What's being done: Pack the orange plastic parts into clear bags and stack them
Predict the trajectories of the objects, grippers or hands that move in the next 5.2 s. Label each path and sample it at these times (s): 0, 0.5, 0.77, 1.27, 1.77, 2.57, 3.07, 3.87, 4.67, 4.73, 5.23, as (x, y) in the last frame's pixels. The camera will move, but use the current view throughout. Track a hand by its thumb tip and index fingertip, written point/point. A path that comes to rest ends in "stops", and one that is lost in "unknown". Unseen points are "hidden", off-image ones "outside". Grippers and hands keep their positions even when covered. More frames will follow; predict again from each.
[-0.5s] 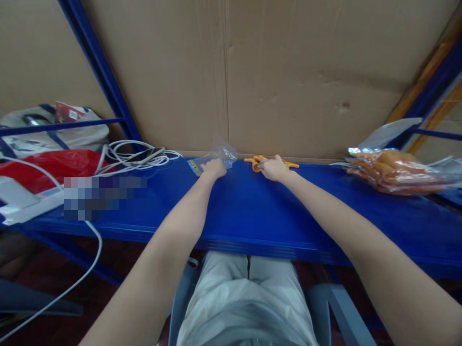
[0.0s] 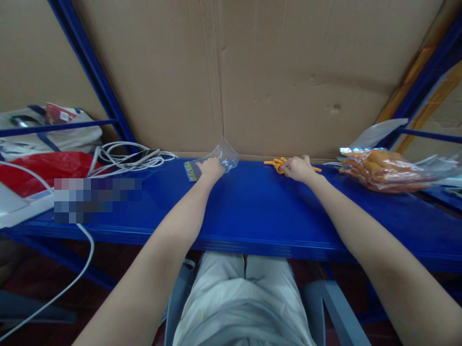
clear plastic bag with green header: (215, 160) (222, 161) (225, 162) (224, 163) (231, 165) (234, 165) (244, 173) (247, 179) (252, 177) (251, 177) (246, 174)
orange plastic part: hidden (276, 166) (271, 168) (271, 169) (262, 161) (265, 171) (268, 172) (262, 176) (250, 175) (249, 174) (247, 167)
left hand: (220, 167)/(217, 165) (227, 173)/(234, 169) (230, 173)/(235, 177) (241, 177)/(237, 174) (244, 179)/(255, 170) (248, 176)/(254, 176) (256, 175)/(269, 174) (259, 174)/(269, 161) (235, 168)/(231, 168) (234, 168)/(229, 170) (228, 171)/(224, 169)
right hand: (283, 166)/(283, 172) (275, 169)/(276, 166) (278, 172)/(275, 169) (275, 171)/(276, 170) (267, 162)/(265, 157) (270, 173)/(267, 169) (264, 177)/(260, 177) (260, 179)/(257, 178) (252, 177)/(252, 183) (252, 177)/(252, 183) (249, 170)/(250, 175)

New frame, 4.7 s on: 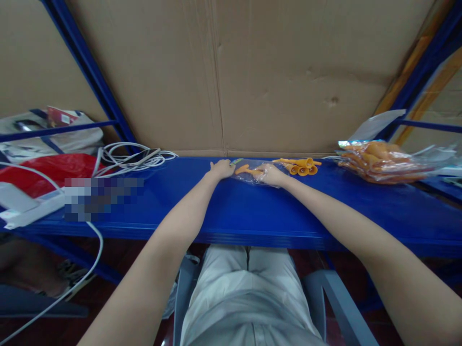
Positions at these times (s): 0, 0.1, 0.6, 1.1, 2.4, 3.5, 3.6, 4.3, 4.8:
clear plastic bag with green header: (252, 173) (251, 173) (246, 170) hidden (241, 167) (247, 170) (246, 170) (239, 172) (235, 170)
orange plastic part: (250, 171) (249, 170) (247, 163) (240, 166) (236, 167) (233, 175) (232, 176) (230, 176) (224, 173)
right hand: (252, 173)/(252, 179) (252, 173)/(253, 178) (248, 166)/(250, 171) (243, 169)/(244, 162) (239, 174)/(238, 167) (234, 179)/(228, 174) (234, 180)/(228, 178) (241, 176)/(240, 178) (284, 163)/(285, 162)

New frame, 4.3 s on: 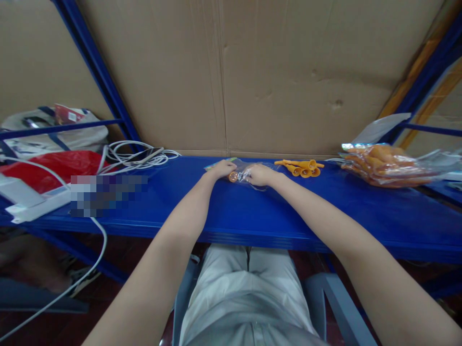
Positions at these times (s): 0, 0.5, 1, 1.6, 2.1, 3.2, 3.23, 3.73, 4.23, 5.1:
orange plastic part: hidden (285, 164) (277, 165) (274, 164) (272, 166) (256, 169) (256, 169) (257, 167) (244, 166) hidden
left hand: (234, 168)/(237, 172) (225, 164)/(229, 167) (225, 164)/(229, 166) (225, 164)/(229, 166) (222, 164)/(226, 162) (232, 165)/(229, 160) (232, 164)/(229, 160) (227, 167)/(231, 163) (227, 160)/(231, 158) (233, 169)/(241, 164)
right hand: (244, 176)/(242, 179) (286, 164)/(287, 163) (276, 165)/(276, 162) (264, 166)/(256, 164) (276, 169)/(275, 165) (259, 172)/(259, 173) (258, 172)/(258, 173) (261, 172)/(262, 169) (251, 171)/(248, 163) unknown

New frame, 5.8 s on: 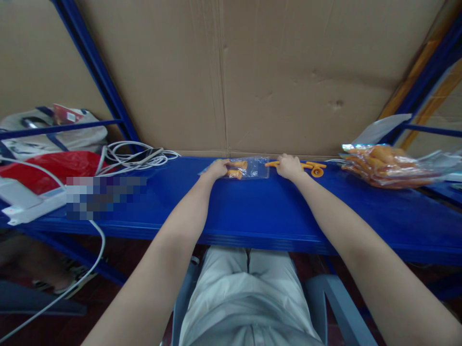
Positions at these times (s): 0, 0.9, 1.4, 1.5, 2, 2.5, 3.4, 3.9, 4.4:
orange plastic part: (276, 164) (274, 173) (274, 162) (272, 156) (256, 169) (260, 168) (255, 177) (255, 174) (254, 160)
left hand: (224, 169)/(233, 164) (224, 168)/(233, 166) (224, 168)/(232, 164) (223, 169)/(231, 164) (224, 168)/(232, 165) (225, 168)/(233, 164) (229, 164)/(233, 163) (241, 161)/(243, 164) (235, 158)/(236, 164)
right hand: (278, 163)/(276, 162) (277, 171)/(272, 172) (284, 162)/(281, 160) (283, 158)/(279, 157) (266, 169)/(263, 169) (266, 169)/(265, 170) (261, 182)/(253, 179) (257, 181)/(246, 160) (258, 166)/(256, 156)

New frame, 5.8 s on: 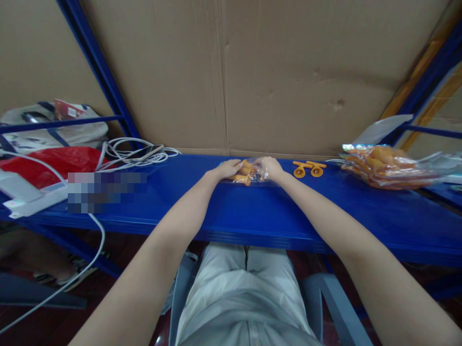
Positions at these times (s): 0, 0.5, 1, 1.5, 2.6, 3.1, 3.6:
right hand: (255, 167)/(253, 166) (260, 163)/(266, 171) (256, 174)/(256, 173) (258, 171)/(256, 173) (247, 173)/(244, 171) (245, 175)/(239, 169) (244, 171)/(242, 162)

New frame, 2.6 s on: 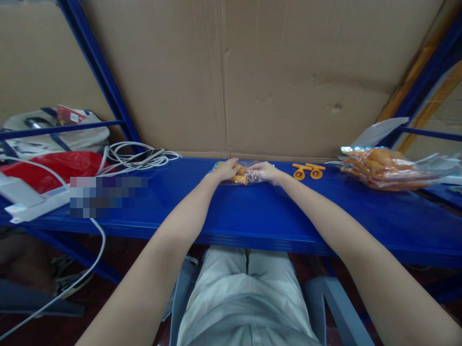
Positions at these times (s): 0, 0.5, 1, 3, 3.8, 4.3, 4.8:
orange plastic part: (300, 171) (300, 171) (300, 171) hidden (299, 173) (291, 170) (281, 167)

